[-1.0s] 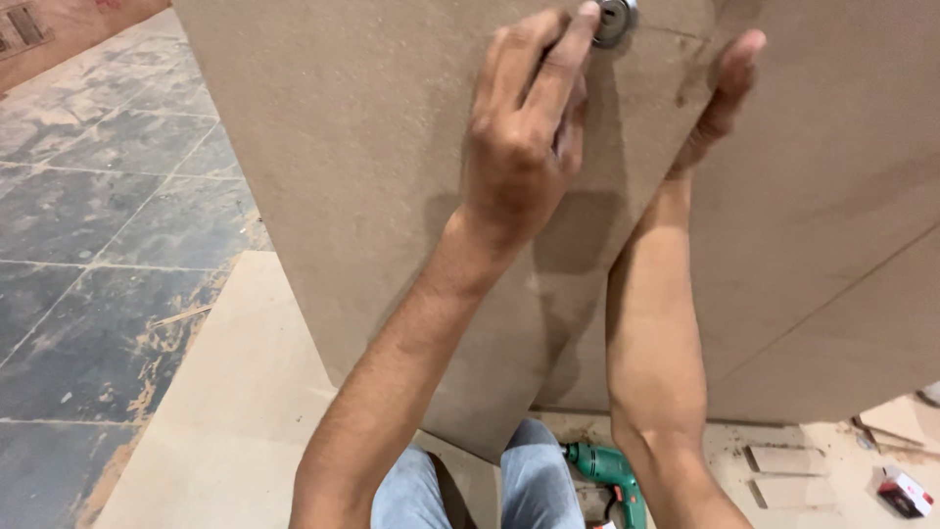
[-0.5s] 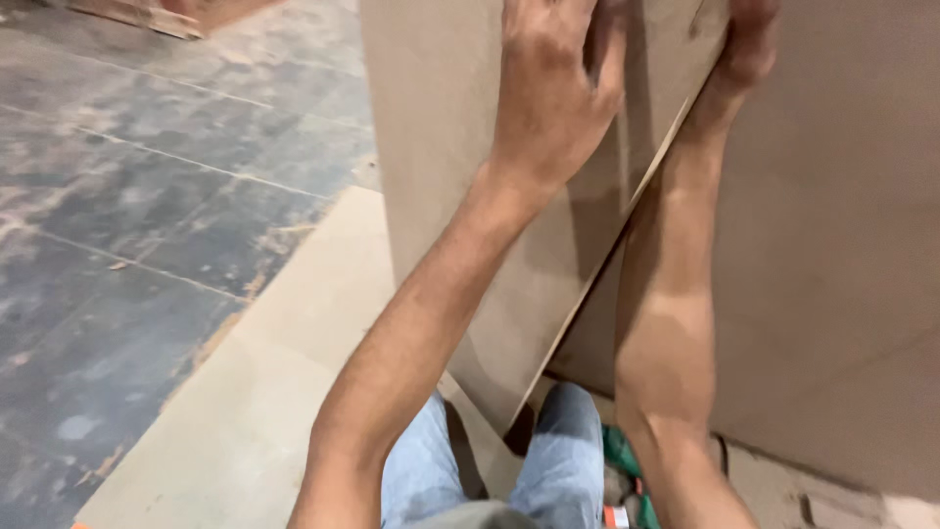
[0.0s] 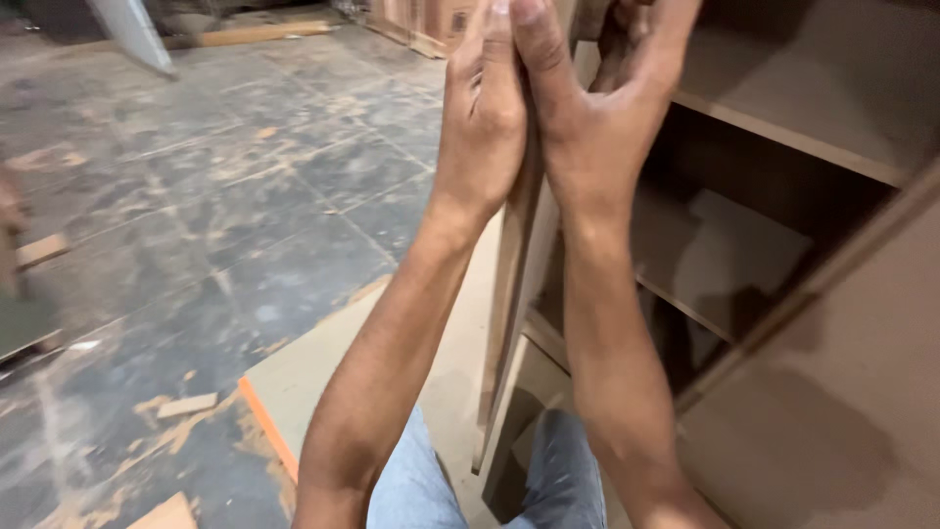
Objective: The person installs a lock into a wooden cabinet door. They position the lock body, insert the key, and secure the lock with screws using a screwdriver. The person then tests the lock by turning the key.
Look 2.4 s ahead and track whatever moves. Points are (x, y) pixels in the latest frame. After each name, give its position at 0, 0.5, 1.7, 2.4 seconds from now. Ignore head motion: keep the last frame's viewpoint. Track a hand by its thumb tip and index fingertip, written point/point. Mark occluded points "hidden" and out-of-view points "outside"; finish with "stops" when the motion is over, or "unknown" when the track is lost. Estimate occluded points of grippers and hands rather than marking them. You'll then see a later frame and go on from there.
brown wooden cabinet door: (517, 235) (483, 208) (501, 259) (653, 236)
metal cabinet lock: (590, 18) (481, 11) hidden hidden
left hand: (504, 14)/(547, 6) (331, 7)/outside (509, 31)/(529, 70) (827, 120)/(855, 125)
right hand: (536, 29)/outside (474, 65)/(507, 1) (610, 70)/(640, 53) outside

